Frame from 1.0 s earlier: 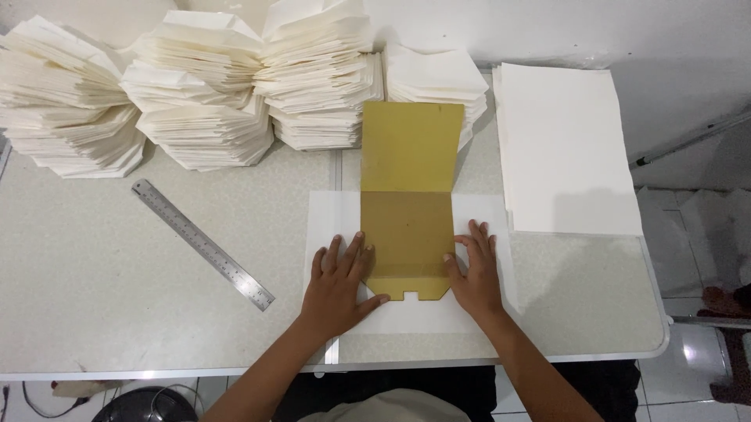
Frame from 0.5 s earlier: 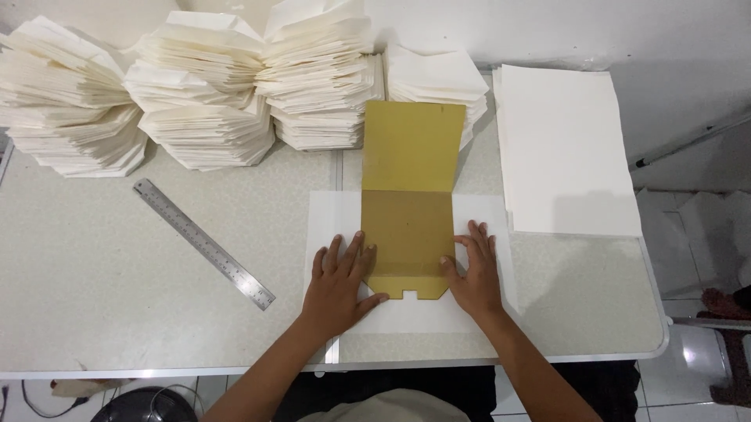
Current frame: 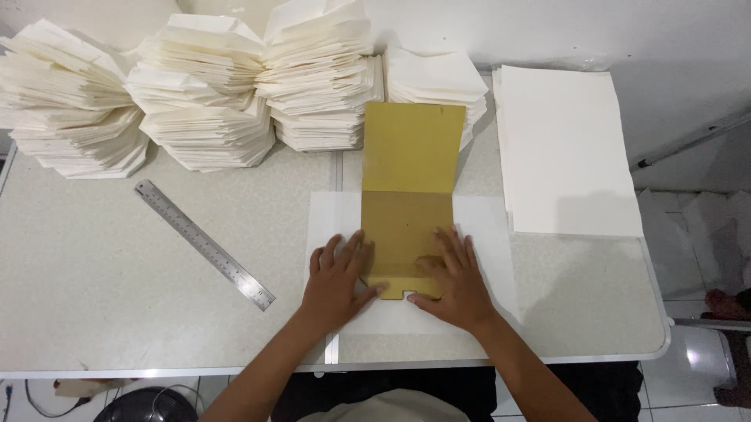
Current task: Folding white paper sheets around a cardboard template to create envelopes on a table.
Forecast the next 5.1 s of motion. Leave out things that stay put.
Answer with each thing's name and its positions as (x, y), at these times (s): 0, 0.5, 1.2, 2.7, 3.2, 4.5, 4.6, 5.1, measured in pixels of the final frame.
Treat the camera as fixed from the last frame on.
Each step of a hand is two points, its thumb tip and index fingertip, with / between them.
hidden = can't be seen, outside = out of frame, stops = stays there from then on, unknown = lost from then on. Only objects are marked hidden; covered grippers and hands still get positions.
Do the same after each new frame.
white paper sheet: (411, 263) (412, 261) (415, 260) (427, 266) (428, 266) (436, 267) (438, 267) (425, 266)
left hand: (382, 288)/(369, 243) (359, 225)/(334, 182) (349, 252)/(322, 226) (413, 267)/(419, 246) (419, 255)/(400, 215) (418, 244)/(402, 209) stops
right hand: (408, 295)/(417, 263) (408, 291)/(419, 261) (408, 291)/(418, 261) (460, 264)/(443, 248) (459, 265)/(445, 250) (481, 250)/(483, 238) (490, 243)/(492, 236) (451, 209)/(457, 226)

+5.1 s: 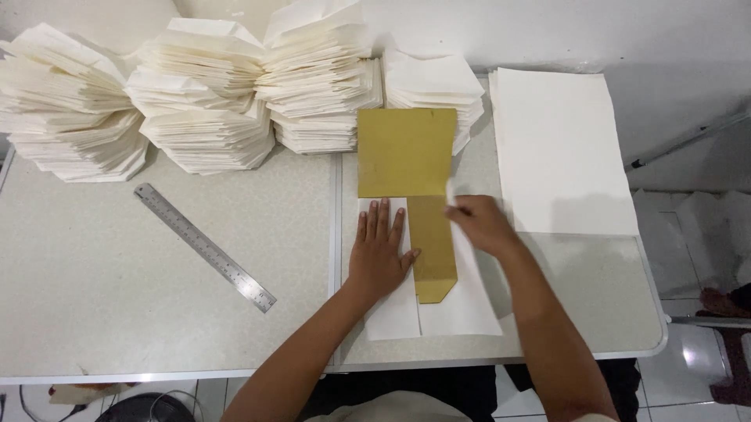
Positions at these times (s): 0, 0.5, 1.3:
left hand: (417, 246)/(400, 211) (402, 244)/(399, 210) (413, 246)/(407, 213)
right hand: (450, 210)/(456, 227) (410, 226)/(417, 242) (407, 278)/(414, 297)

